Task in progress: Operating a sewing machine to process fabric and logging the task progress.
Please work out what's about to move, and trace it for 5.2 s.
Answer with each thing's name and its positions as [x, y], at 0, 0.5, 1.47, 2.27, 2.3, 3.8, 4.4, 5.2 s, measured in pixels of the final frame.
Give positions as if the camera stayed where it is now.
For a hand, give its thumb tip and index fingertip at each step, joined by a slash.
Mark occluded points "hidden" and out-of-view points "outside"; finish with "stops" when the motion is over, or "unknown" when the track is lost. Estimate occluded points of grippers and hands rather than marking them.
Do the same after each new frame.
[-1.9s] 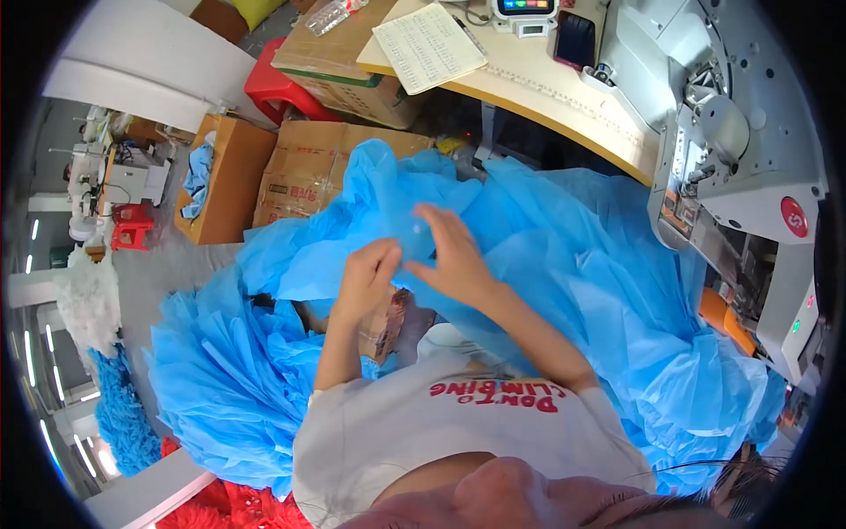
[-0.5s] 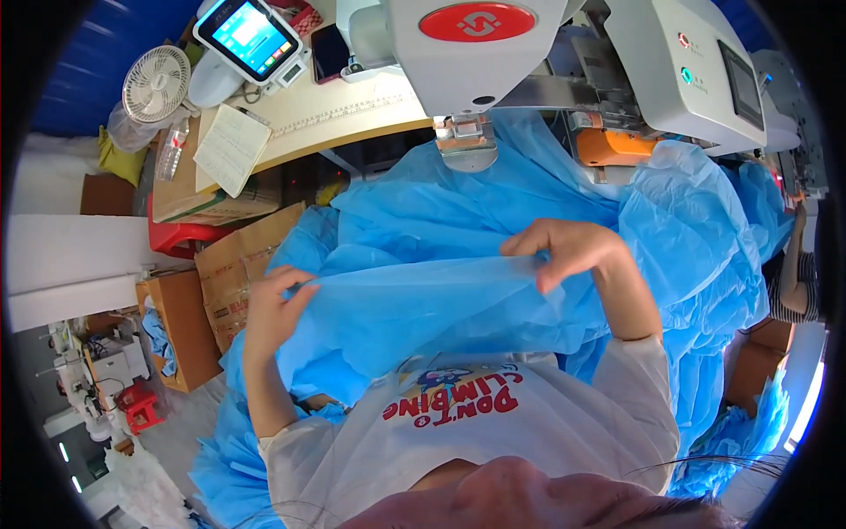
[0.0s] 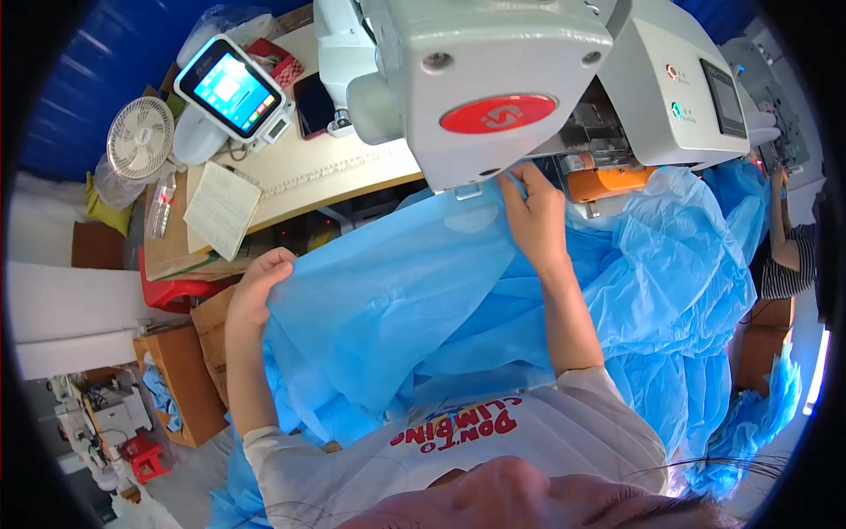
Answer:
light blue fabric garment: [390, 291] [406, 293] [405, 312] [415, 292] [422, 290] [405, 304] [426, 299] [399, 311]
left hand: [284, 261]/[286, 262] [285, 355]/[274, 358] [236, 329]/[240, 333] [272, 325]/[270, 326] [281, 343]/[279, 343] [250, 288]/[245, 302] [282, 315]/[273, 314] [222, 340]/[226, 343]
right hand: [503, 179]/[507, 176] [521, 197]/[505, 200] [561, 221]/[559, 215] [603, 158]/[615, 149] [609, 162]/[622, 153] [541, 180]/[554, 181] [602, 150]/[610, 151] [469, 198]/[497, 169]

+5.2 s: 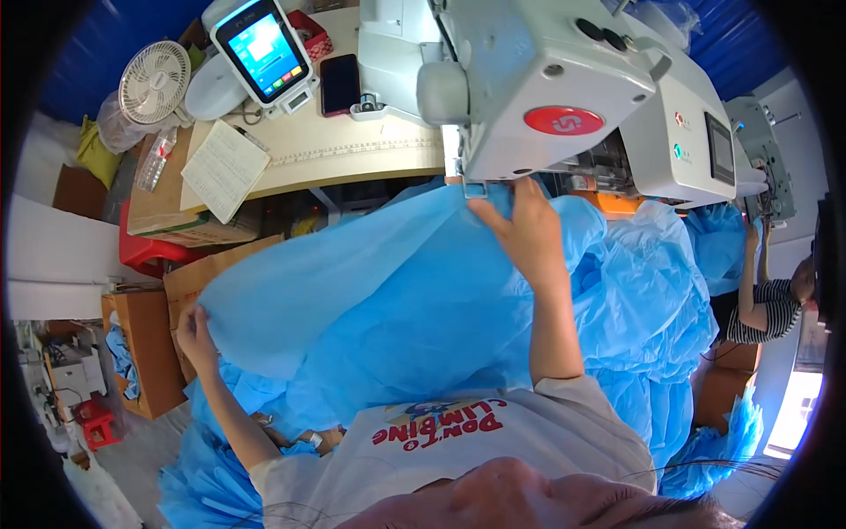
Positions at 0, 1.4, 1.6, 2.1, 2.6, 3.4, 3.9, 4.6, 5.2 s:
light blue fabric garment: [397, 298] [436, 286] [422, 292] [398, 290] [487, 295] [670, 277] stops
light blue fabric garment: hidden [267, 328] [267, 328] [277, 318] [252, 333] [235, 353] [261, 333] [405, 283] [412, 295]
left hand: [201, 305]/[204, 309] [331, 359]/[336, 361] [333, 366]/[327, 364] [286, 310]/[285, 310] [263, 339]/[250, 322] [248, 379]/[247, 380] [174, 346]/[171, 349] [319, 239]/[316, 241] [256, 322]/[250, 324]
right hand: [482, 199]/[511, 178] [607, 179]/[613, 174] [633, 194]/[633, 194] [529, 297]/[537, 275] [714, 276]/[720, 271] [260, 321]/[258, 320] [319, 215]/[311, 226] [526, 202]/[522, 198] [556, 279]/[537, 278]

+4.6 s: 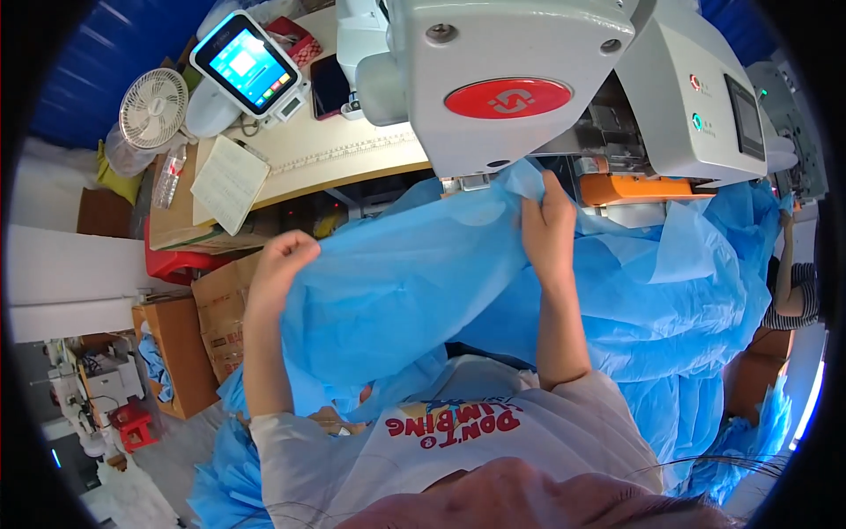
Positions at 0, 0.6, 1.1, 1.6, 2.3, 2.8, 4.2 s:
light blue fabric garment: [397, 291] [415, 298] [371, 301] [415, 317] [431, 272] [411, 283] [428, 279]
left hand: [316, 249]/[314, 251] [272, 329]/[267, 331] [173, 360]/[169, 351] [223, 290]/[225, 289] [258, 249]/[254, 258] [245, 352]/[243, 355] [277, 259]/[267, 278]
right hand: [529, 192]/[524, 187] [568, 276]/[548, 273] [506, 216]/[526, 191] [600, 242]/[600, 235] [612, 169]/[625, 152] [554, 173]/[557, 162] [610, 183]/[622, 187]

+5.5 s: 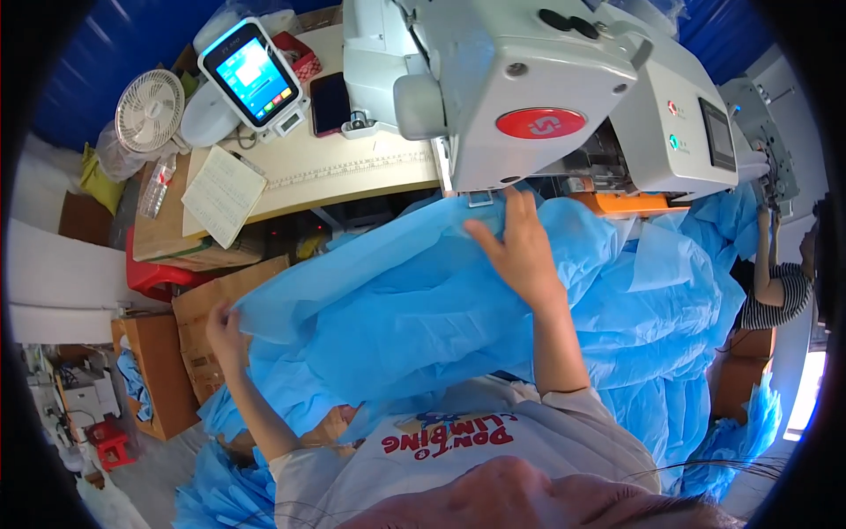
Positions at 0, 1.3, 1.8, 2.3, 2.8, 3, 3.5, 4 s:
light blue fabric garment: [416, 304] [447, 309] [444, 255] [541, 260] [630, 316] stops
bundle of light blue fabric: hidden hidden [261, 378] [278, 357] [263, 364] [255, 394] [366, 362] [427, 361]
left hand: [233, 307]/[231, 307] [284, 378]/[279, 377] [362, 248]/[371, 242] [325, 355]/[304, 344] [237, 381]/[248, 375] [211, 405]/[222, 395] [288, 299]/[286, 302] [372, 432]/[376, 421]
right hand: [491, 217]/[507, 194] [603, 175]/[608, 177] [606, 238]/[612, 225] [695, 333]/[698, 317] [439, 300]/[421, 278] [286, 367]/[254, 343] [514, 297]/[502, 300] [571, 340]/[566, 338]

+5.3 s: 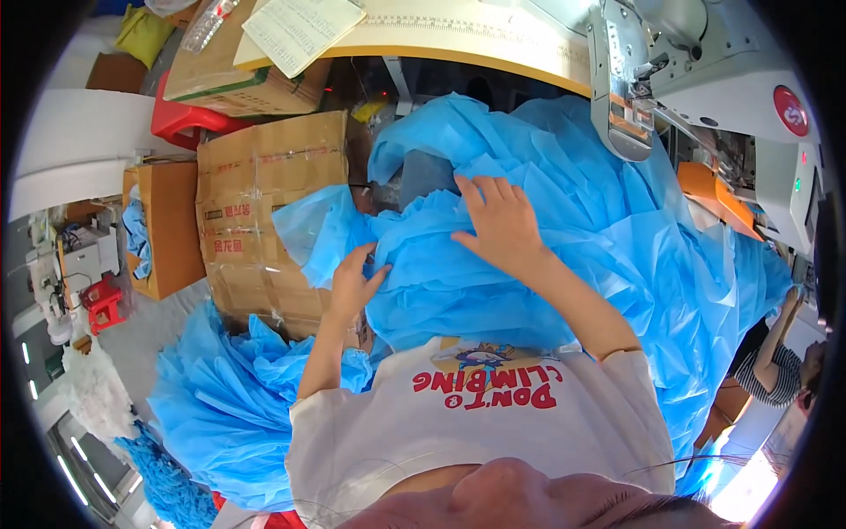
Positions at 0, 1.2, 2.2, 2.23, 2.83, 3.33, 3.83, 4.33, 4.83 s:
bundle of light blue fabric: [456, 271] [508, 304] hidden hidden hidden hidden hidden hidden hidden
light blue fabric garment: hidden [481, 228] [517, 196] [517, 193] [504, 212] [499, 208] [533, 207] [553, 194] [522, 201]
left hand: [378, 268]/[376, 251] [376, 200]/[380, 169] [405, 100]/[401, 104] [401, 99]/[397, 104] [236, 271]/[227, 272] [229, 188]/[230, 189] [289, 135]/[282, 141] [300, 127]/[298, 126] [251, 235]/[251, 241]
right hand: [468, 211]/[469, 189] [612, 174]/[594, 184] [647, 129]/[651, 133] [643, 127]/[648, 132] [659, 154]/[661, 158] [639, 152]/[657, 146] [696, 177]/[702, 181] [709, 171]/[721, 164] [693, 157]/[701, 150]

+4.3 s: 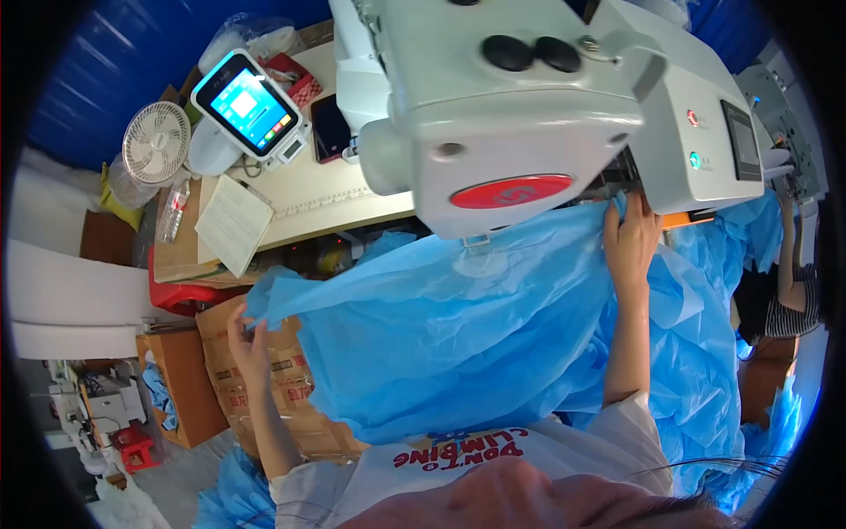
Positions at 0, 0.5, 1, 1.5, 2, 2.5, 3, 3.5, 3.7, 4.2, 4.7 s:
light blue fabric garment: [449, 324] [418, 344] [428, 339] [442, 344] [453, 329] [450, 329] [434, 340] [440, 352] [449, 338] [444, 322] [423, 303]
left hand: [258, 315]/[257, 313] [247, 398]/[249, 401] [245, 343]/[244, 341] [252, 298]/[254, 300] [290, 286]/[290, 292] [278, 345]/[274, 347] [262, 388]/[261, 390] [272, 322]/[273, 321] [270, 299]/[270, 298] [284, 279]/[283, 284] [272, 433]/[271, 433]
right hand: [617, 208]/[627, 191] [574, 222]/[580, 209] [504, 246]/[528, 227] [601, 250]/[605, 247] [631, 209]/[641, 205] [626, 207]/[630, 204] [509, 244]/[528, 219] [604, 279]/[600, 272] [608, 241]/[614, 240] [614, 195]/[626, 199] [630, 172]/[634, 181]

